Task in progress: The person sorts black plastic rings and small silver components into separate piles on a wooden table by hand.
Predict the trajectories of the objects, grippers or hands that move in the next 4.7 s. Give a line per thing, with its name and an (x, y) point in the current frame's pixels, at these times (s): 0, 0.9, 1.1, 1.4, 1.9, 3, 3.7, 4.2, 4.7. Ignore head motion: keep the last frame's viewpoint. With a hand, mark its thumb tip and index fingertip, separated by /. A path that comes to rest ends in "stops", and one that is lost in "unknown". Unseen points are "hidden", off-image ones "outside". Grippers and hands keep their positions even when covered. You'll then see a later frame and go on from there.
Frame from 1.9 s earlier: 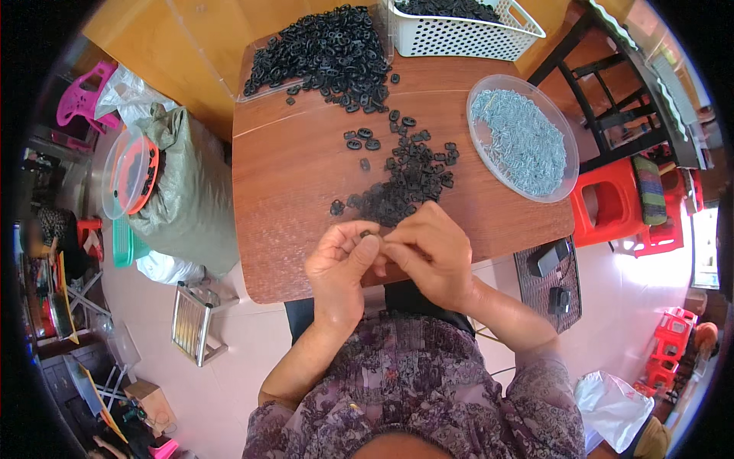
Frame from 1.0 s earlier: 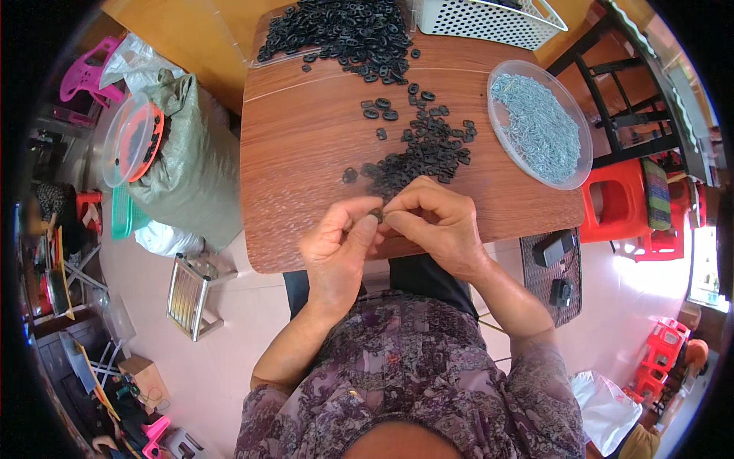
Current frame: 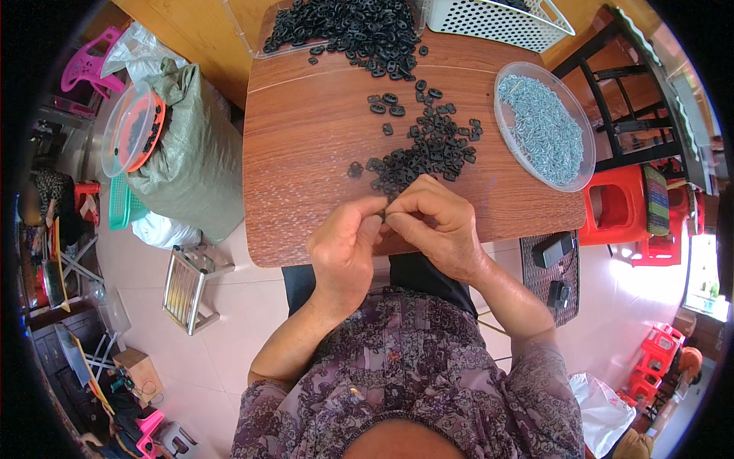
small black plastic buckle insert: (382, 215) (369, 209) (363, 211) (346, 205) (339, 198) (344, 191) (343, 199) (335, 204) (334, 201)
small silver metal pin: hidden hidden hidden (353, 203) (346, 197) (351, 190) (345, 195) (337, 199) hidden
black oval plastic ring: (390, 99) (390, 99) (390, 99) (390, 99) (390, 99) (377, 109) (353, 178) (342, 188) (337, 191)
left hand: (377, 217)/(379, 204) (365, 210)/(369, 196) (357, 216)/(364, 201) (346, 206)/(348, 192) (338, 198)/(341, 188) (337, 192)/(342, 182) (334, 198)/(333, 193) (326, 201)/(323, 199) (327, 199)/(324, 200)
right hand: (397, 218)/(398, 217) (383, 210)/(385, 210) (379, 210)/(382, 212) (413, 121)/(414, 113) (405, 114)/(411, 109) (383, 110)/(388, 107) (361, 170)/(353, 165) (350, 179)/(345, 175) (347, 186)/(341, 180)

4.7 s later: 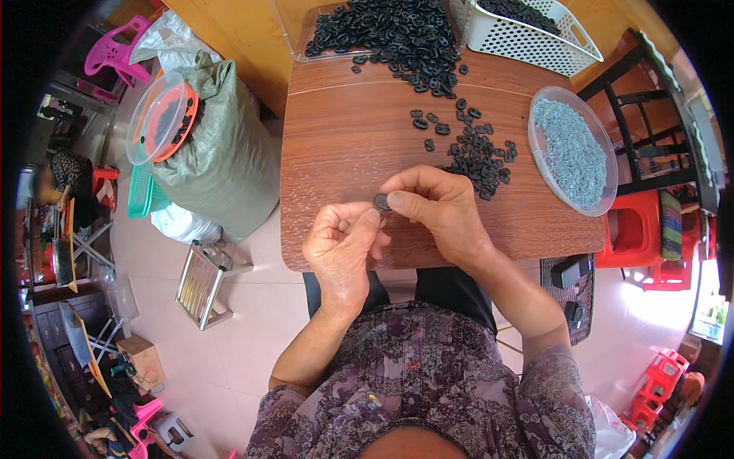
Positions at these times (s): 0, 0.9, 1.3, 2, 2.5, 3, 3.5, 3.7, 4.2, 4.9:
small black plastic buckle insert: (378, 211) (379, 214) (381, 217) (381, 222) (382, 221) (377, 224) (379, 228) (413, 216) hidden hidden
black oval plastic ring: (382, 202) (380, 209) (381, 211) (381, 218) (383, 219) (378, 223) (380, 228) (416, 214) hidden hidden
left hand: (372, 209)/(368, 210) (376, 215)/(371, 191) (371, 217)/(372, 196) (375, 231)/(367, 205) (374, 232)/(367, 206) (369, 236)/(362, 211) (366, 236)/(361, 217) (399, 220)/(397, 201) (428, 161)/(438, 158) (412, 153)/(414, 145)
right hand: (394, 197)/(387, 191) (394, 206)/(389, 200) (391, 232)/(391, 205) (391, 229)/(390, 202) (389, 233)/(391, 206) (381, 238)/(388, 207) (382, 235)/(389, 214) (421, 221)/(429, 202) (560, 28)/(561, 23) (551, 140)/(550, 134)

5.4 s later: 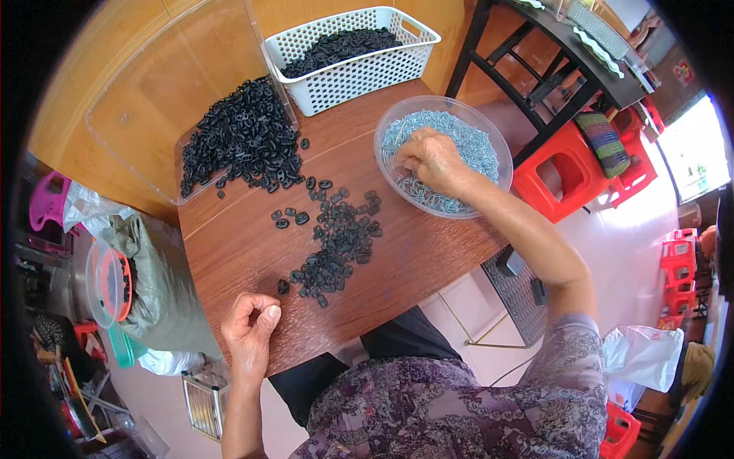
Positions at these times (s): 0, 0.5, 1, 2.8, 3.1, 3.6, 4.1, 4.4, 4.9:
small black plastic buckle insert: hidden hidden hidden (290, 311) (288, 315) (291, 318) (288, 327) stops
left hand: (278, 306)/(272, 310) (289, 323)/(286, 320) (291, 327)/(289, 324) (290, 316)/(288, 313) (286, 321)/(283, 315) (288, 324)/(287, 314) (287, 331)/(287, 325) stops
right hand: (406, 164)/(404, 161) (406, 166)/(408, 164) (409, 171)/(407, 167) (310, 324)/(294, 321) (308, 326)/(303, 323) (304, 316)/(305, 315) (301, 327)/(300, 325) stops

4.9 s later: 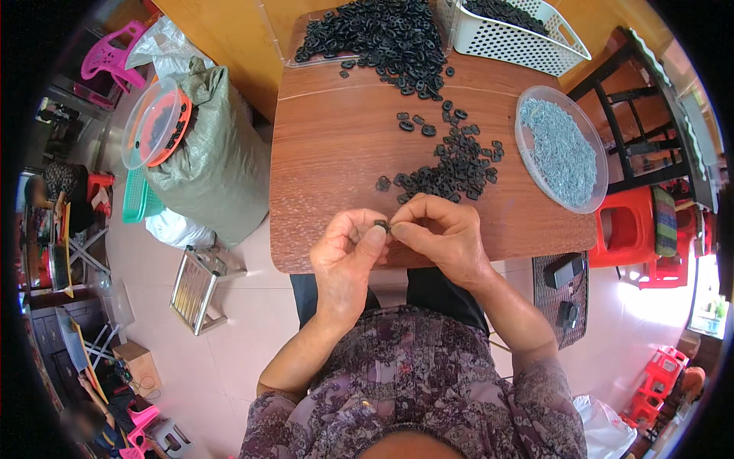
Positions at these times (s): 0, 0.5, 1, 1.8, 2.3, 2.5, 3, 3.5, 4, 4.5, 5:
small black plastic buckle insert: (381, 225) (380, 223) (382, 228) (374, 224) (359, 211) (357, 211) (352, 203) (353, 189) (354, 195) (362, 216) (346, 213)
small silver metal pin: (389, 225) (387, 223) (386, 227) (375, 217) (368, 211) (366, 213) (361, 203) (361, 186) (362, 192) (368, 211) (351, 208)
black oval plastic ring: (406, 125) (406, 125) (406, 125) (406, 125) (406, 125) (404, 124) (392, 144) (376, 170) (381, 201) (381, 190) (368, 202)
left hand: (381, 226)/(381, 222) (381, 227)/(382, 221) (376, 235)/(377, 225) (375, 230)/(378, 218) (357, 214)/(358, 205) (355, 214)/(356, 204) (350, 206)/(352, 196) (350, 190)/(354, 186) (350, 198)/(351, 193) (357, 218)/(357, 200) (341, 215)/(341, 201)
right hand: (399, 230)/(397, 227) (396, 230)/(395, 226) (395, 229)/(397, 231) (389, 224)/(390, 224) (420, 141)/(421, 133) (418, 124)/(414, 118) (411, 135)/(406, 131) (385, 167)/(387, 161) (389, 202)/(387, 189) (392, 187)/(387, 190) (380, 195)/(374, 195)

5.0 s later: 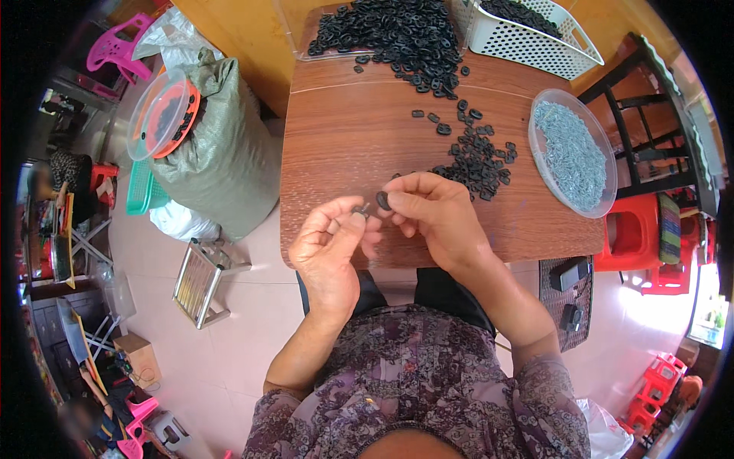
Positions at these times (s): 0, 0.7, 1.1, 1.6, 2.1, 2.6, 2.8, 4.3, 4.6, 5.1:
small black plastic buckle insert: (360, 211) (345, 197) (349, 203) (363, 207) (365, 207) (376, 221) stops
small silver metal pin: (366, 207) (352, 190) (355, 196) (368, 202) (372, 202) (382, 217) (383, 217) hidden hidden hidden
black oval plastic ring: (383, 201) (367, 209) (374, 203) (381, 210) (398, 198) (390, 206) (391, 205) (380, 212) stops
left hand: (355, 213)/(356, 199) (349, 201)/(338, 189) (352, 208)/(344, 198) (364, 213)/(355, 202) (358, 213)/(358, 201) (370, 223)/(366, 214) (372, 221)/(367, 217) (375, 221)/(371, 207) (377, 223)/(367, 196) (376, 224)/(369, 197)
right hand: (395, 194)/(389, 194) (374, 222)/(379, 206) (385, 207)/(384, 191) (386, 211)/(387, 196) (405, 202)/(399, 188) (403, 200)/(395, 193) (402, 200)/(395, 194) (394, 210)/(391, 203) (393, 211)/(387, 207) (394, 218)/(389, 206)

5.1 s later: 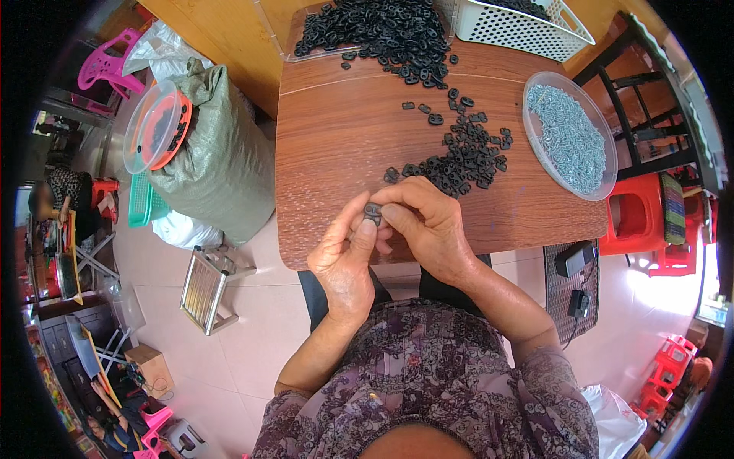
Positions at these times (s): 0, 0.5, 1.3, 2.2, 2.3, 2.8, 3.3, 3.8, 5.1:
small black plastic buckle insert: (372, 217) (372, 220) (373, 226) (392, 218) (405, 214) (541, 17) hidden hidden hidden
black oval plastic ring: (372, 211) (373, 212) (374, 220) (392, 218) (405, 213) (541, 17) hidden hidden hidden
small black plastic buckle insert: (424, 108) (424, 108) (424, 108) (424, 108) (424, 108) (418, 128) (412, 150) (405, 174) (403, 230)
left hand: (371, 220)/(363, 194) (366, 226)/(359, 198) (366, 234)/(358, 207) (377, 227)/(372, 207) (388, 219)/(385, 199) (416, 112)/(432, 105) (411, 120)/(422, 110) (411, 165)/(410, 165) (419, 227)/(417, 223)
right hand: (389, 213)/(383, 200) (382, 235)/(380, 202) (383, 236)/(383, 208) (403, 226)/(402, 205) (415, 220)/(416, 199) (543, 25)/(543, 12) (533, 29)/(528, 21) (434, 181)/(438, 175) (545, 120)/(542, 116)

